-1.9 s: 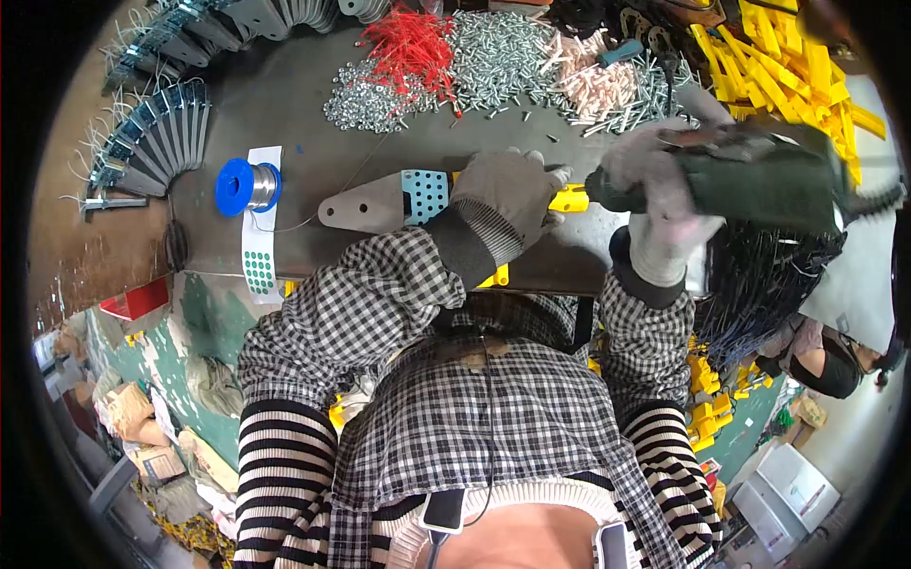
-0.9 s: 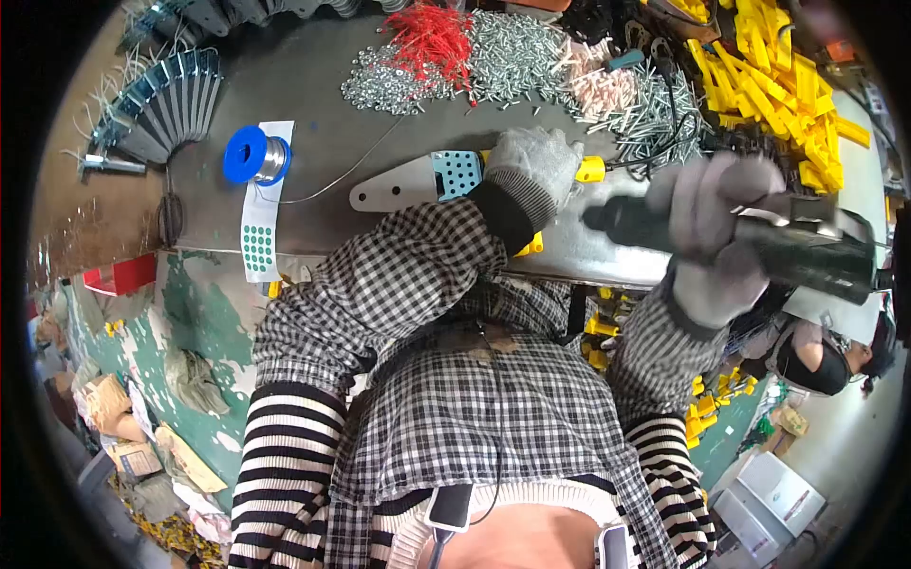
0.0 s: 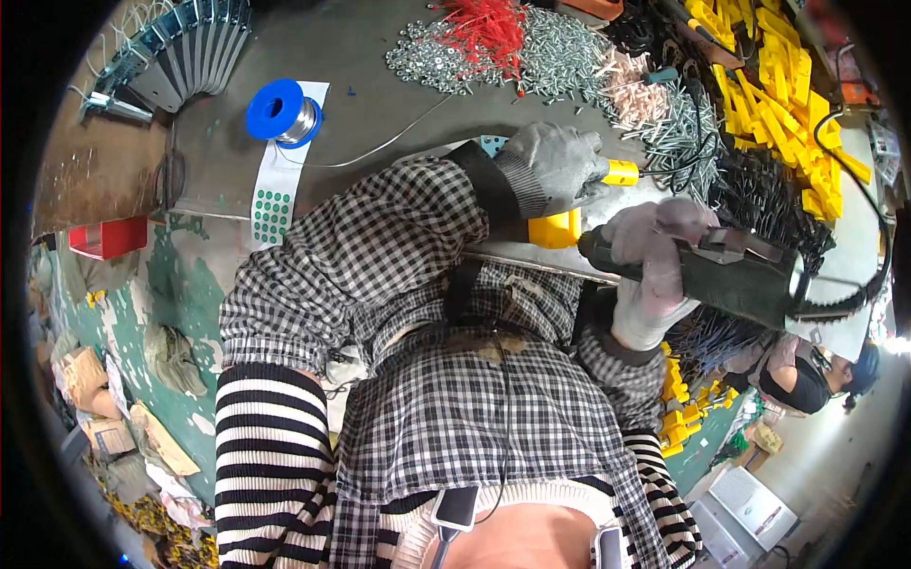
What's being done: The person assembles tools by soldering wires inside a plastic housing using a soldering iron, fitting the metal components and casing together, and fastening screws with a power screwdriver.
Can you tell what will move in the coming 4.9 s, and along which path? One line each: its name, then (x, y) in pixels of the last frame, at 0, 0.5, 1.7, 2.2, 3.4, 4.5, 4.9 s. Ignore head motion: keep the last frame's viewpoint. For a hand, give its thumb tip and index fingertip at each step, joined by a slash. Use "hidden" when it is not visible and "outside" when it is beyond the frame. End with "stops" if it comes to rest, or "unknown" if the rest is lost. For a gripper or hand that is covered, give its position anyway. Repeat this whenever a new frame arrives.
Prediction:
dark green power screwdriver: (705, 270) (669, 282) (704, 114) (733, 106) (682, 163) (681, 173) (682, 174)
assembled yellow tool with metal plate: (552, 220) (553, 223) (552, 200) (553, 193) (510, 188) (518, 189) (518, 189)
left hand: (590, 192)/(587, 169) (588, 192)/(586, 172) (590, 259)/(617, 249) (600, 290)/(629, 252) (410, 220)/(448, 140) (459, 89)/(461, 83) (470, 87)/(480, 77)
right hand: (659, 240)/(676, 222) (597, 315)/(609, 267) (641, 134)/(634, 93) (665, 107)/(665, 51) (719, 138)/(701, 129) (718, 150)/(701, 146) (720, 153)/(702, 144)

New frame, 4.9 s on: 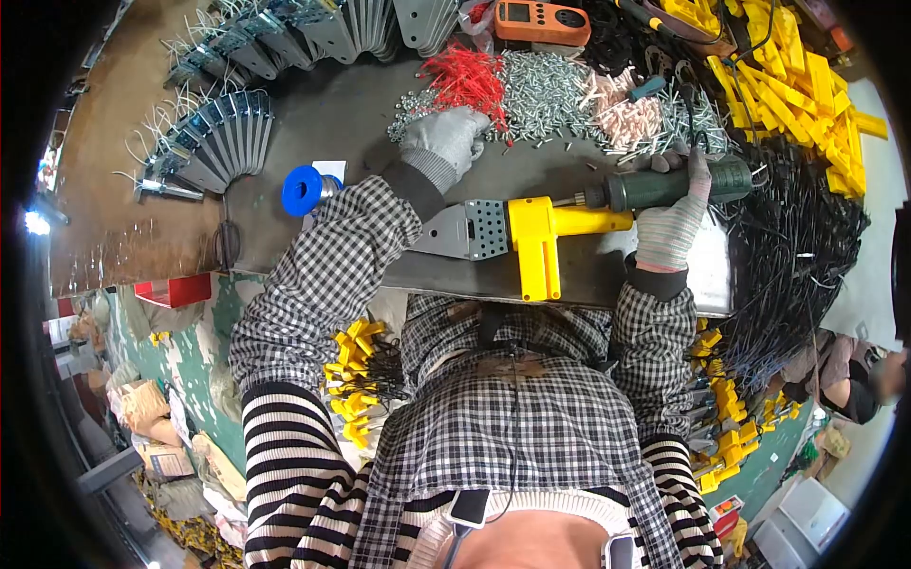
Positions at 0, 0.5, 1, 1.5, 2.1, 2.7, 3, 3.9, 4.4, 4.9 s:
dark green power screwdriver: (666, 186) (668, 188) (669, 191) (670, 195) (674, 201) (678, 192) (694, 222) (680, 226) (672, 229) (673, 230)
left hand: (471, 146)/(479, 135) (484, 145)/(484, 144) (489, 215)/(487, 203) (495, 218)/(495, 206) (506, 226)/(503, 204) (510, 195)/(510, 178) (506, 164)/(503, 159) (500, 241)/(501, 231) (500, 242)/(502, 229) (513, 256)/(508, 231)
right hand: (699, 155)/(682, 151) (700, 156)/(685, 153) (705, 161)/(686, 154) (709, 163)/(691, 157) (708, 170)/(694, 167) (710, 164)/(700, 160) (734, 203)/(716, 189) unknown

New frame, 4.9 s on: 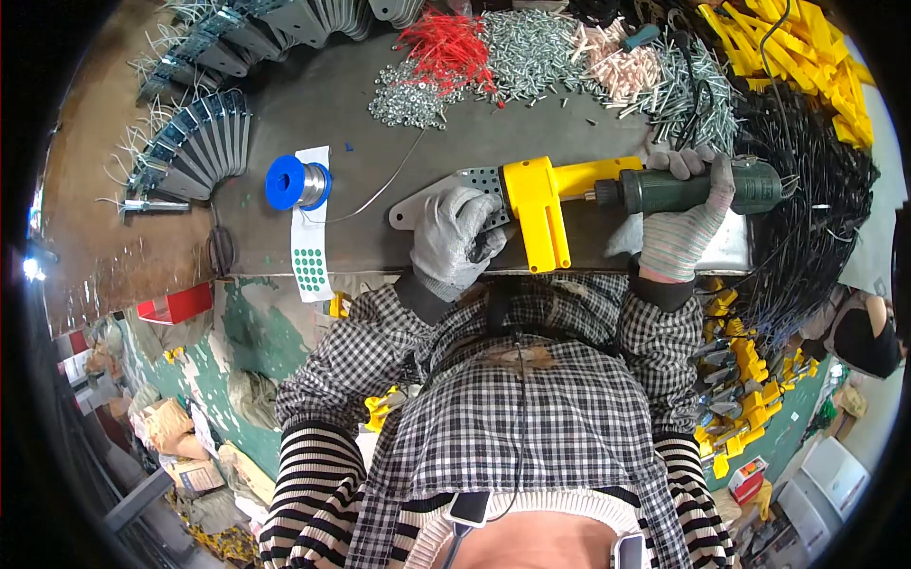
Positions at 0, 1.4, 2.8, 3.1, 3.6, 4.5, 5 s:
dark green power screwdriver: (683, 189) (823, 168) stops
assembled yellow tool with metal plate: (525, 192) (529, 196) (435, 172) (435, 172) (433, 177) (338, 323) hidden
left hand: (503, 231)/(494, 204) (482, 233)/(477, 170) (305, 310)/(307, 294) (317, 307)/(313, 290) (385, 301)/(362, 284) (316, 369)/(317, 338) (335, 339)/(316, 314)
right hand: (726, 163)/(710, 158) (775, 94)/(778, 84) (305, 291)/(294, 281) (311, 293)/(306, 283) (403, 130)/(392, 120) (371, 99)/(353, 77) (399, 371)/(390, 358)

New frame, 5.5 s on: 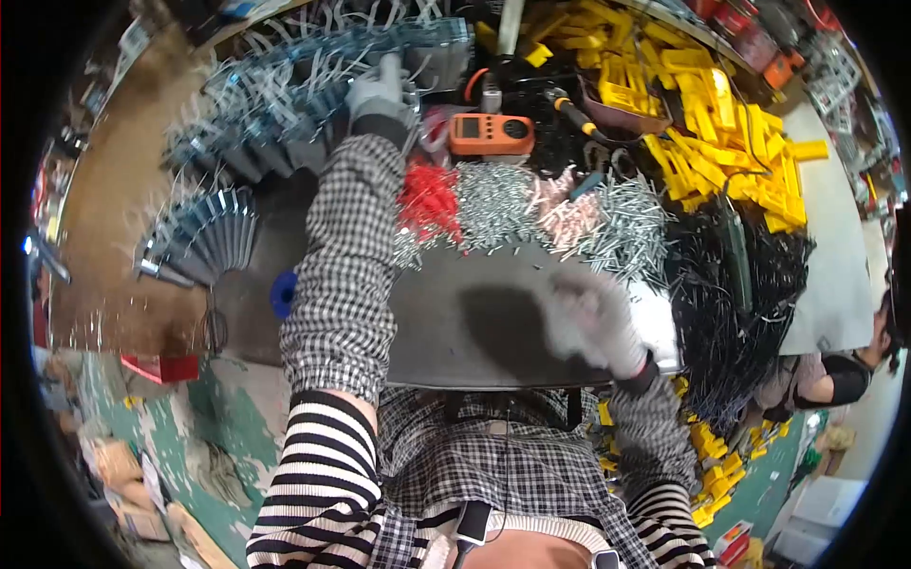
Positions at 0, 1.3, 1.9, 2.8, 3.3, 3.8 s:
perforated metal heating plate with wires: hidden (486, 320) (476, 328) (480, 327) (464, 328) (464, 328)
left hand: (394, 56)/(401, 71) (497, 348)/(507, 281) (514, 340)/(510, 294) (526, 337)/(521, 281) (696, 233)/(707, 206) (734, 109)/(722, 82)
right hand: (556, 302)/(551, 283) (521, 337)/(527, 335) (620, 288)/(616, 275) (592, 285)/(588, 269) (635, 243)/(632, 223) (611, 259)/(612, 238)

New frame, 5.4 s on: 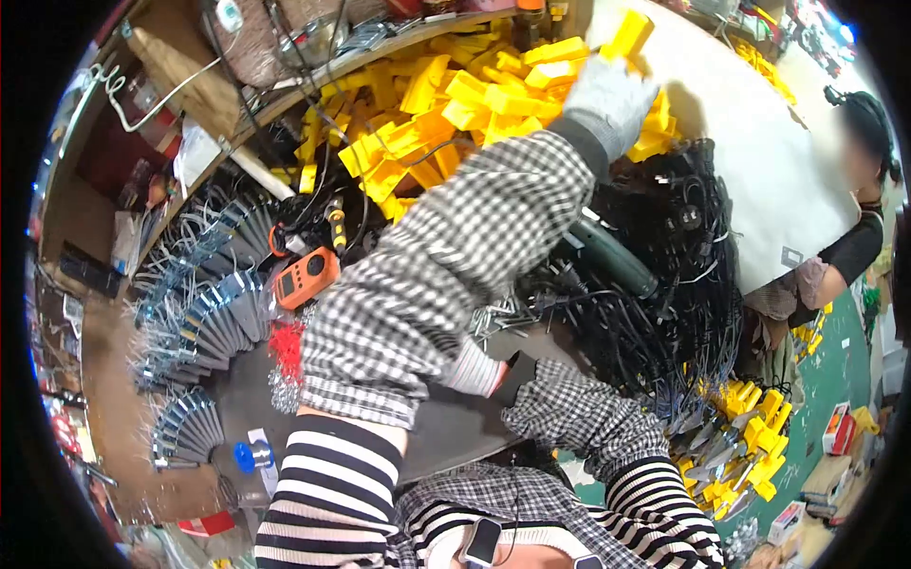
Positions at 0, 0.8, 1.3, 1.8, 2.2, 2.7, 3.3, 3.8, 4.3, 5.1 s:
dark green power screwdriver: (611, 253) (611, 253) (611, 253) (611, 253) (611, 253) (611, 253) (611, 253) (611, 253) (624, 219) (453, 390)
yellow plastic housing: (615, 60) (341, 410) (321, 426) (341, 419) (378, 419) (388, 424) (383, 429) stops
left hand: (632, 113)/(637, 83) (337, 444)/(314, 403) (321, 447)/(299, 416) (317, 442)/(316, 402) (393, 455)/(360, 418) (394, 460)/(360, 423) (391, 465)/(361, 425) (394, 455)/(381, 411) stops
right hand: (415, 356)/(397, 344) (350, 395)/(354, 386) (328, 409)/(337, 404) (368, 422)/(339, 413) (411, 427)/(381, 412) (421, 436)/(392, 417) (412, 444)/(389, 426) (404, 445)/(387, 426) (588, 238)/(599, 200) (446, 372)/(443, 354)

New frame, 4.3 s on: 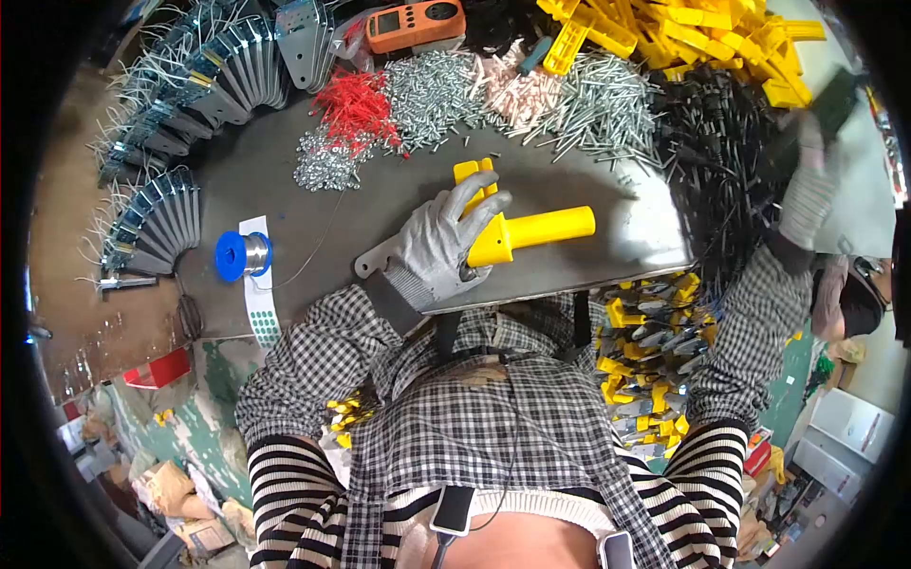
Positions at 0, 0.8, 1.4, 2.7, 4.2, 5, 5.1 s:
dark green power screwdriver: (811, 128) (637, 185) (621, 189) (616, 186) (611, 183) (644, 210) (638, 214)
left hand: (484, 255)/(503, 200) (482, 257)/(507, 198) (480, 262)/(497, 201) (406, 224)/(404, 217) (470, 266)/(441, 221) (348, 188)/(350, 180) (346, 188)/(346, 180)
right hand: (796, 121)/(795, 105) (666, 156)/(645, 141) (651, 157)/(636, 151) (652, 152)/(628, 137) (639, 149)/(632, 141) (684, 184)/(662, 159) (675, 189)/(655, 166)

